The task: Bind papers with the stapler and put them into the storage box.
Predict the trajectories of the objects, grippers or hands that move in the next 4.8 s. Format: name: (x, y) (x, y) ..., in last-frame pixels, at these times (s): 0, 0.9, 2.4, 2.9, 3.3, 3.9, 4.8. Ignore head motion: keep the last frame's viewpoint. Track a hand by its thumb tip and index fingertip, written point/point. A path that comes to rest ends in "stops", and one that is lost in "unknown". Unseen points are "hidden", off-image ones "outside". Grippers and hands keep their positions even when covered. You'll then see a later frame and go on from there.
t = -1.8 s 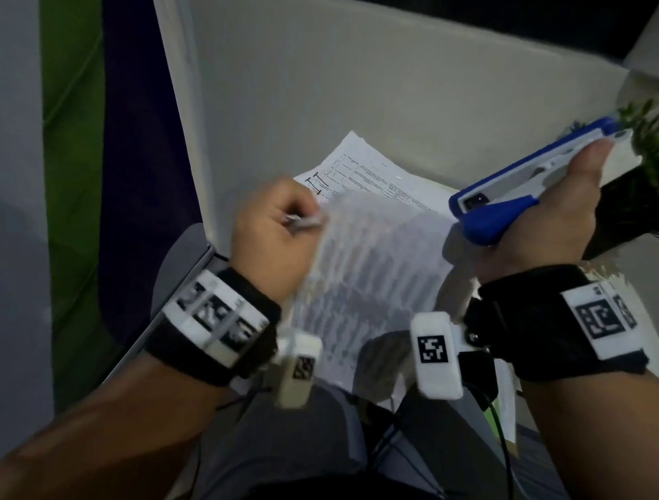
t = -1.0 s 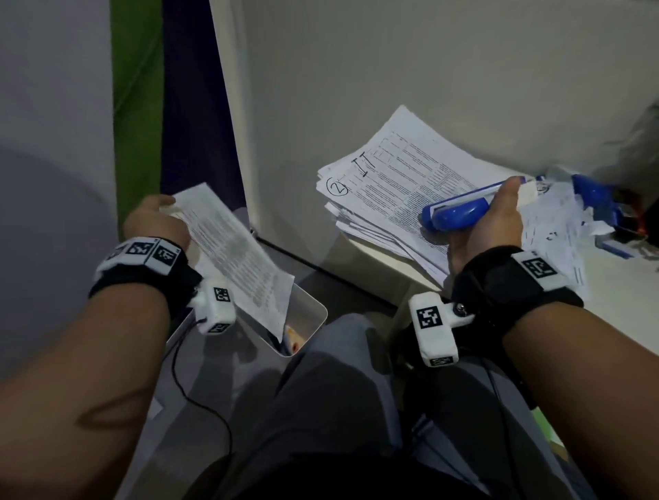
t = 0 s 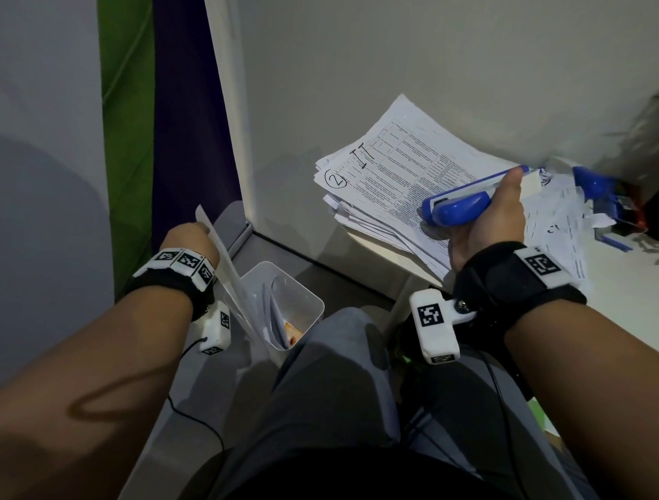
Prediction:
blue and white stapler: (476, 198) (474, 199) (505, 228) (503, 227) (502, 227) (628, 181) (555, 165)
set of printed sheets: (233, 283) (262, 290) hidden hidden hidden hidden hidden
printed sheets marked "2 IT": (410, 175) (410, 175) (410, 175) (433, 183) (461, 159) (519, 135) (398, 241)
left hand: (200, 245)/(201, 236) (260, 284)/(254, 270) (344, 175)/(330, 155) (331, 162)/(331, 163) (363, 117)/(357, 117) (391, 111)/(388, 98) (318, 136)/(320, 134)
right hand: (512, 167)/(479, 180) (510, 169)/(480, 181) (553, 196)/(510, 191) (548, 198)/(517, 194) (550, 199)/(513, 195) outside/(650, 125) (592, 101)/(540, 125)

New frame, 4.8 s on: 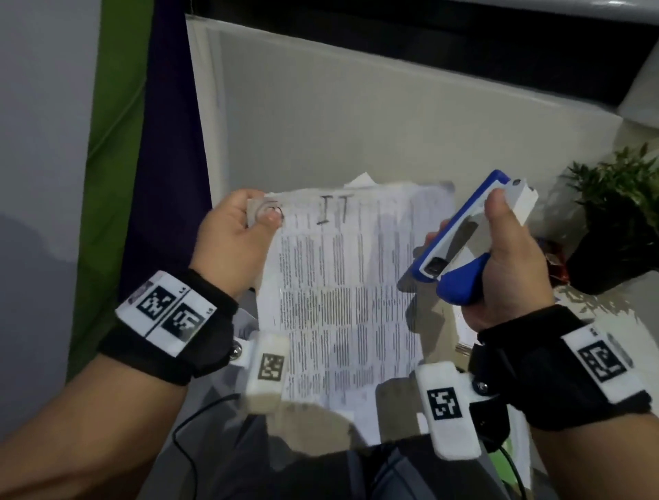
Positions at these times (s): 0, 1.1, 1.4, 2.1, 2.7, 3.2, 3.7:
blue and white stapler: (474, 235) (447, 212) (438, 208) (416, 209) (443, 214) (444, 217) (445, 222)
printed sheets marked "2 IT": (345, 299) (368, 330) (369, 326) (354, 336) (361, 326) (390, 333) (365, 324)
left hand: (283, 205)/(284, 204) (363, 254)/(371, 253) (366, 257)/(371, 259) (414, 317)/(386, 258) (366, 281)/(365, 231) (354, 299)/(369, 302) (370, 262)/(365, 260)
right hand: (492, 190)/(462, 203) (480, 161)/(442, 184) (474, 160)/(427, 175) (447, 155)/(399, 181) (496, 148)/(438, 169) unknown

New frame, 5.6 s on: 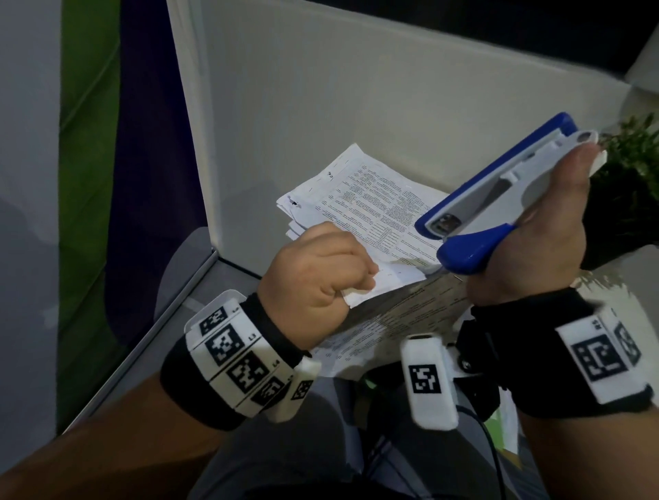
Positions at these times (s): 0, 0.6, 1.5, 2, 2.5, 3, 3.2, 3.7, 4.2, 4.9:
blue and white stapler: (501, 194) (430, 196) (409, 193) (516, 201) (473, 259) (477, 265) (478, 265) (478, 264) (511, 200) (434, 192)
printed sheets marked "2 IT": (386, 314) (355, 315) (357, 316) (377, 304) (373, 360) (374, 364) (375, 365) (373, 369) (383, 321) (370, 319)
left hand: (349, 266)/(360, 286) (366, 227)/(367, 225) (407, 278)/(393, 229) (346, 253)/(349, 210) (338, 294)/(389, 270) (329, 303)/(383, 300) (372, 328)/(386, 310) (379, 332)/(384, 326) (358, 249)/(344, 275) (381, 258)/(373, 244)
right hand: (599, 126)/(524, 128) (457, 148)/(422, 169) (429, 139)/(395, 178) (589, 157)/(530, 162) (520, 232)/(463, 226) (528, 238)/(472, 229) (527, 237)/(470, 228) (527, 237)/(471, 230) (576, 167)/(554, 159) (472, 143)/(423, 163)

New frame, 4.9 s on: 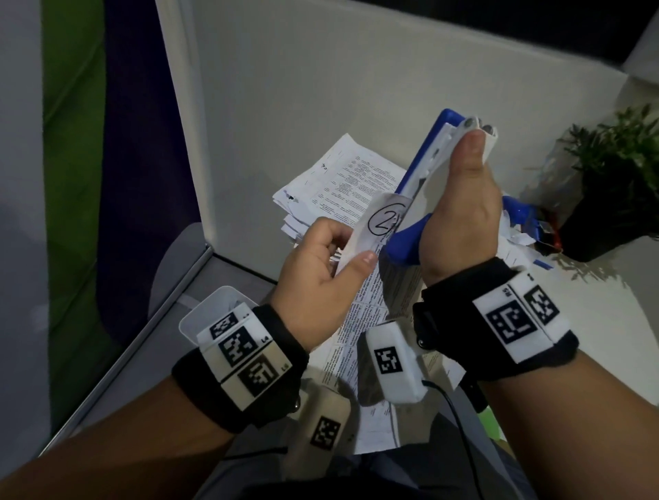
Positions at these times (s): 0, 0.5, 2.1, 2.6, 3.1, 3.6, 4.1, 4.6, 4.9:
blue and white stapler: (432, 183) (406, 191) (489, 261) (457, 251) (425, 240) stops
printed sheets marked "2 IT": (369, 314) (360, 320) (419, 336) (261, 266) (135, 209) (191, 294) (208, 302) (195, 310) (194, 321)
left hand: (379, 252)/(370, 238) (401, 271)/(372, 246) (435, 282)/(432, 260) unknown
right hand: (472, 133)/(421, 154) (432, 139)/(384, 175) (549, 235)/(494, 233) unknown

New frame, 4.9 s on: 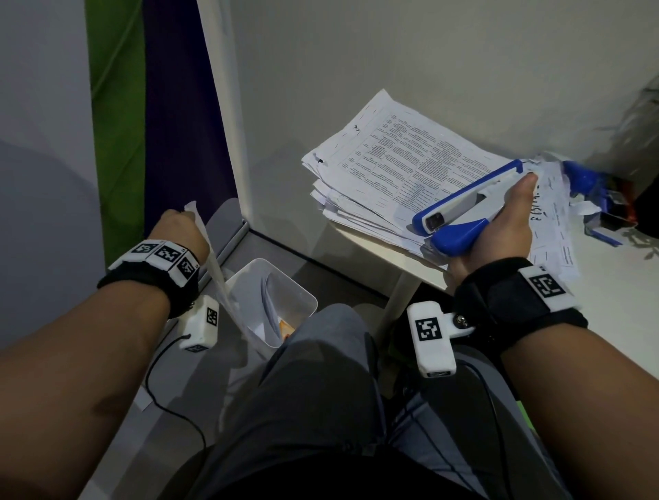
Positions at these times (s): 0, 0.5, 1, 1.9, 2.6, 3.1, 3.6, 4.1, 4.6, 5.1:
blue and white stapler: (466, 208) (467, 208) (468, 208) (499, 222) (541, 220) (548, 223) (468, 252) (530, 192) (537, 193) (552, 131)
printed sheets marked "2 IT": (221, 280) (248, 284) (275, 307) (275, 307) (275, 307) (275, 307) hidden hidden hidden hidden
printed sheets with small ink mark: (396, 161) (396, 161) (396, 161) (396, 161) (425, 153) (412, 182) (390, 254) (414, 245) (439, 263) (438, 253)
left hand: (190, 237)/(185, 224) (231, 275)/(226, 255) (237, 277)/(227, 256) (346, 178)/(322, 163) (339, 107)/(340, 109) (312, 161)/(304, 157) (318, 227)/(308, 201) (333, 200)/(338, 201) (341, 236)/(351, 227) (345, 173)/(357, 163)
right hand: (524, 173)/(471, 175) (525, 173)/(473, 174) (525, 174)/(473, 173) (563, 177)/(496, 179) (612, 174)/(553, 170) (618, 168)/(555, 172) (504, 191)/(458, 221) (586, 96)/(507, 155) (565, 116)/(535, 152) (572, 49)/(545, 66)

